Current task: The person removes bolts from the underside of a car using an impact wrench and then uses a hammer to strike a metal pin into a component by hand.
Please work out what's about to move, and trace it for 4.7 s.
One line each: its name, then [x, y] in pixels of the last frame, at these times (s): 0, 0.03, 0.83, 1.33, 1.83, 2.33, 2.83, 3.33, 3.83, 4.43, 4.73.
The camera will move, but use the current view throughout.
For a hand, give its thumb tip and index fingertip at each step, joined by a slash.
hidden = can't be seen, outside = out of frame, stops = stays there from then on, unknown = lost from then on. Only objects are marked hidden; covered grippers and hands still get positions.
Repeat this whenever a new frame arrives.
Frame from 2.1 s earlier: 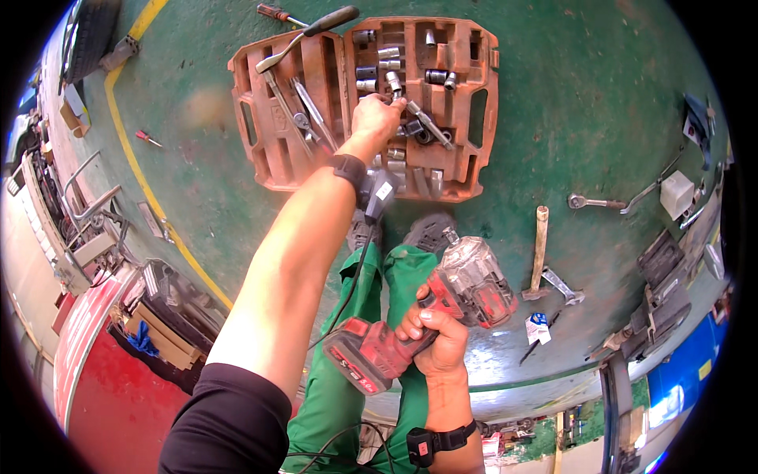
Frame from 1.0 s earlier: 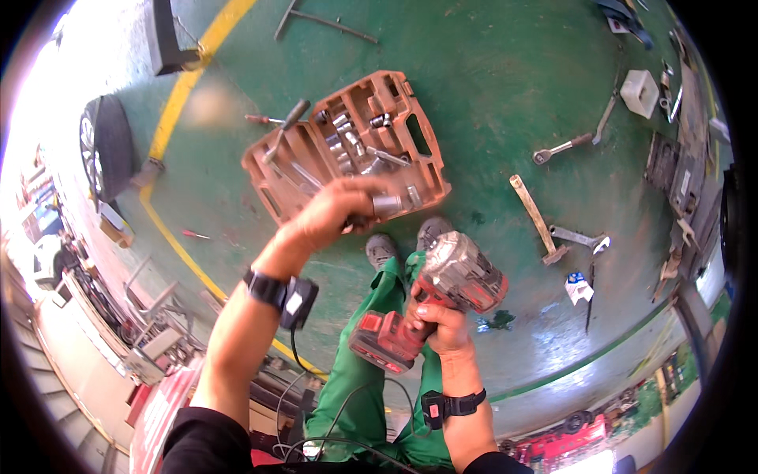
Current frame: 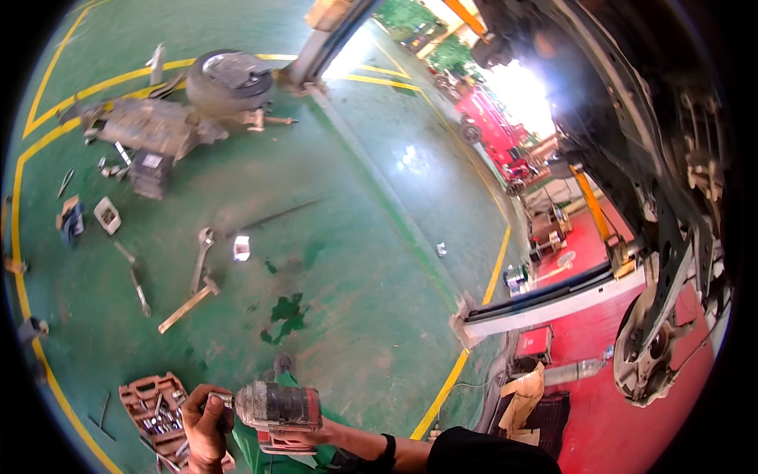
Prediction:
red cordless impact wrench: [280, 412] [288, 408] [459, 216] [530, 131] [546, 93] [551, 79] [549, 74] [541, 69] [540, 75] [514, 117] [482, 144]
silver socket: [225, 401] [234, 395] [488, 154] [598, 122] [610, 91] [611, 92] [611, 89] [610, 84] [609, 88] [584, 118] [536, 127]
long rusty bolt: hidden hidden [611, 83] [611, 83] hidden hidden hidden hidden hidden [600, 99] [548, 101]
dark impact sockets: hidden hidden hidden hidden [373, 72] [345, 122] [332, 145] [311, 156] [308, 156] [320, 97] hidden
left hand: [216, 396]/[226, 399] [225, 390]/[234, 394] [501, 160]/[491, 163] [498, 36]/[490, 42] [378, 43]/[378, 55] [346, 88]/[349, 103] [329, 113]/[335, 128] [313, 120]/[318, 133] [310, 122]/[317, 135] [325, 66]/[327, 83] [445, 56]/[434, 53]
right hand: [273, 436]/[262, 425] [279, 432]/[267, 420] [455, 230]/[440, 221] [569, 147]/[569, 136] [587, 110]/[588, 99] [577, 91]/[581, 87] [580, 89]/[582, 88] [589, 93]/[588, 90] [582, 95]/[581, 91] [550, 134]/[553, 125] [505, 157]/[504, 143]

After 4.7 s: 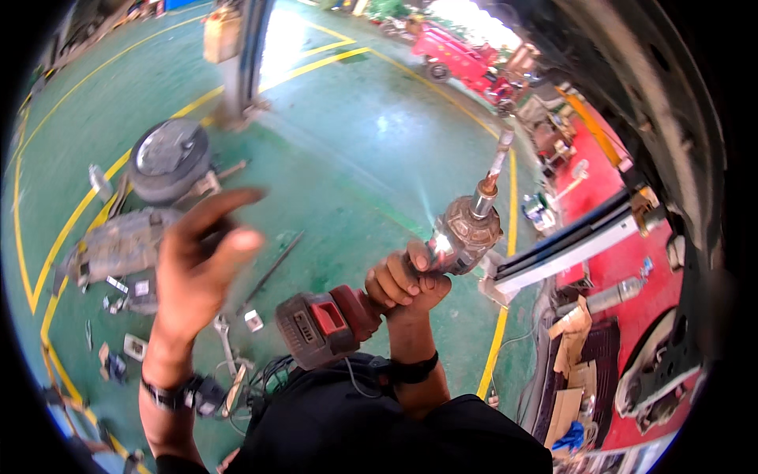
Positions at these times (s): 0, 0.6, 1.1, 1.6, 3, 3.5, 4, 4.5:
red cordless impact wrench: [391, 284] [323, 292] [303, 297] [307, 304] [323, 301] [324, 304] [303, 332] [290, 378]
silver socket: [483, 199] [372, 222] [289, 239] [276, 253] [272, 302] [276, 331] [283, 420] [282, 460]
long rusty bolt: [499, 158] [278, 216] [212, 219] [197, 244] [211, 337] [229, 366] [280, 446] [288, 469]
left hand: [258, 235]/[254, 202] [302, 230]/[291, 233] [234, 212]/[253, 230] [203, 224]/[233, 249] [197, 354]/[186, 353] [224, 382]/[211, 381] [291, 444]/[291, 449] [295, 467]/[308, 463]
right hand: [432, 286]/[426, 267] [340, 314]/[314, 306] [314, 325]/[295, 315] [300, 327]/[286, 314] [312, 333]/[303, 315] [328, 327]/[312, 311] [312, 342]/[291, 340] [286, 383]/[280, 378]

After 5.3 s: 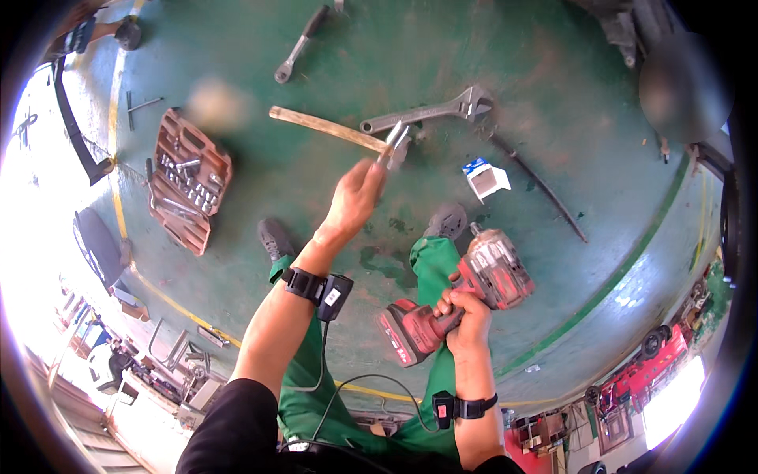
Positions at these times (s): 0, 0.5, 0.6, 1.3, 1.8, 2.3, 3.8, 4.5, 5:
red cordless impact wrench: [464, 294] [476, 277] [465, 271] [457, 256] [473, 264] [473, 264] [439, 257] [418, 253] [315, 185]
silver socket: [397, 134] [367, 133] [378, 157] [392, 158] [392, 156] [416, 166] [411, 267] [287, 256] [220, 240]
long rusty bolt: [385, 155] [370, 153] [382, 176] [390, 175] [393, 175] [407, 182] [388, 274] [283, 283] [221, 268]
dark impact sockets: hidden hidden hidden hidden hidden hidden hidden [278, 333] [219, 312]
left hand: [377, 166]/[378, 185] [375, 160]/[383, 174] [386, 176]/[385, 187] [392, 177]/[393, 182] [397, 174]/[406, 185] [409, 187]/[404, 196] [372, 282]/[360, 282] [269, 287]/[284, 319] [213, 268]/[225, 297]
right hand: [456, 295]/[455, 279] [462, 279]/[462, 266] [451, 275]/[450, 261] [447, 261]/[445, 250] [460, 265]/[458, 254] [459, 264]/[458, 251] [416, 259]/[422, 242] [403, 254]/[410, 251] [316, 215]/[330, 189]

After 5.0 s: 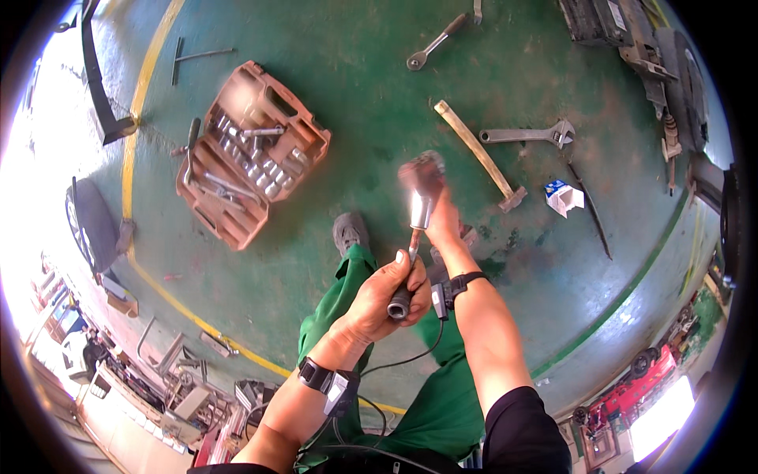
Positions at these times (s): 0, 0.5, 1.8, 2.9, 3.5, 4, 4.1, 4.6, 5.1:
red cordless impact wrench: [424, 180] [464, 220] stops
silver socket: [420, 210] [474, 164] [521, 202] hidden [524, 180] [503, 201] [504, 200] [521, 200] [519, 195]
long rusty bolt: [413, 245] [468, 188] [525, 217] hidden [528, 198] [507, 213] [508, 211] [525, 211] [526, 209]
dark impact sockets: [399, 305] [452, 233] [465, 256] [464, 256] [477, 235] [490, 213] [485, 211] [475, 203] [486, 208]
left hand: [399, 246]/[410, 285] [465, 192]/[465, 222] [483, 238]/[473, 252] [483, 242]/[476, 252] [500, 202]/[492, 201] [509, 186]/[502, 202] [509, 185]/[504, 198] [496, 179]/[493, 185] [510, 188]/[499, 195]
right hand: [426, 210]/[444, 187] [472, 185]/[447, 192] [527, 218]/[523, 226] [536, 201]/[534, 205] [527, 207]/[526, 208] [508, 223]/[505, 225] [513, 218]/[500, 227] [527, 215]/[529, 217] [530, 216]/[533, 211]

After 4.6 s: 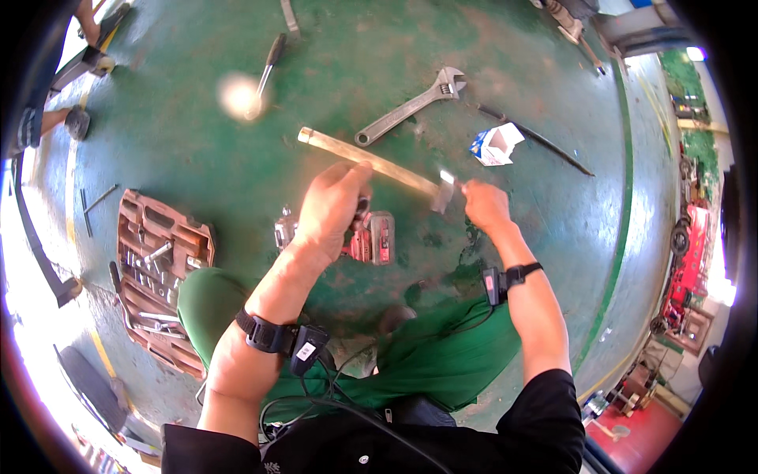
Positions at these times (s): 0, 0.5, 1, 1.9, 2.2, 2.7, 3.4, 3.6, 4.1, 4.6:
silver socket: [448, 178] [424, 167] [407, 193] [445, 168] [456, 181] [453, 184] [446, 185] [434, 159] [405, 178] [454, 179]
long rusty bolt: [459, 186] [443, 177] [423, 202] [452, 183] [461, 194] [460, 197] [458, 193] [448, 176] [425, 190] [459, 189]
dark impact sockets: [361, 210] [378, 207] [379, 212] [381, 220] [377, 226] [381, 221] [374, 220] [376, 212] [384, 221] [391, 229]
left hand: [365, 164]/[372, 174] [388, 162]/[388, 181] [400, 174]/[404, 195] [387, 173]/[393, 194] [387, 176]/[392, 198] [387, 174]/[393, 194] [382, 173]/[386, 190] [383, 171]/[385, 183] [397, 179]/[399, 186] [400, 183]/[401, 200]
right hand: [464, 190]/[469, 190] [453, 182]/[454, 175] [426, 211]/[426, 211] [455, 189]/[459, 189] [460, 190]/[465, 187] [459, 197]/[465, 196] [460, 199]/[465, 204] [455, 181]/[450, 196] [441, 187]/[435, 190] [460, 185]/[462, 193]

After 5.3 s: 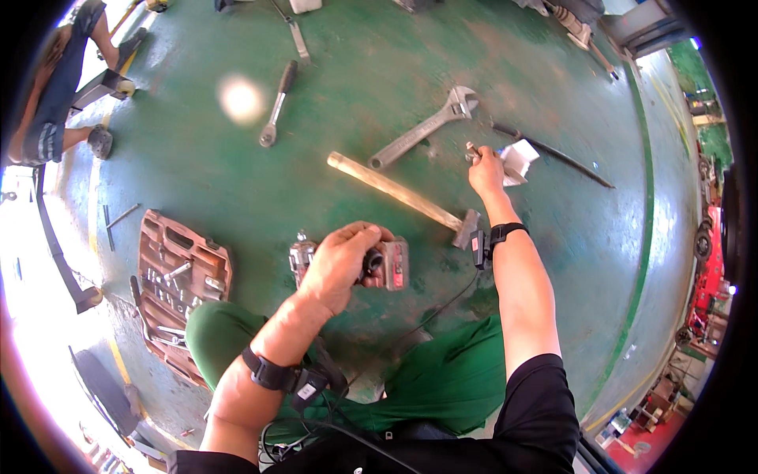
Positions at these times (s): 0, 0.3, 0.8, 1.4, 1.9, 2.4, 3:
red cordless impact wrench: [381, 268] [381, 268] [381, 268] [381, 268] [381, 268] [381, 268] [313, 275]
silver socket: [471, 154] [448, 173] [411, 180] [384, 219] [368, 214] [369, 210] hidden
long rusty bolt: [453, 205] [443, 201] [418, 193] [537, 170] [461, 211] hidden hidden
dark impact sockets: [372, 261] [367, 272] [367, 230] [370, 241] [357, 240] [363, 243] hidden
left hand: [378, 229]/[393, 241] [369, 238]/[384, 248] [371, 205]/[380, 207] [373, 202]/[388, 212] [353, 191]/[371, 214] [360, 182]/[364, 220] [176, 247]/[175, 253]
right hand: [477, 160]/[480, 155] [460, 174]/[459, 169] [417, 192]/[417, 183] [535, 171]/[538, 176] [465, 189]/[463, 185] [439, 220]/[444, 209] [378, 269]/[373, 242]

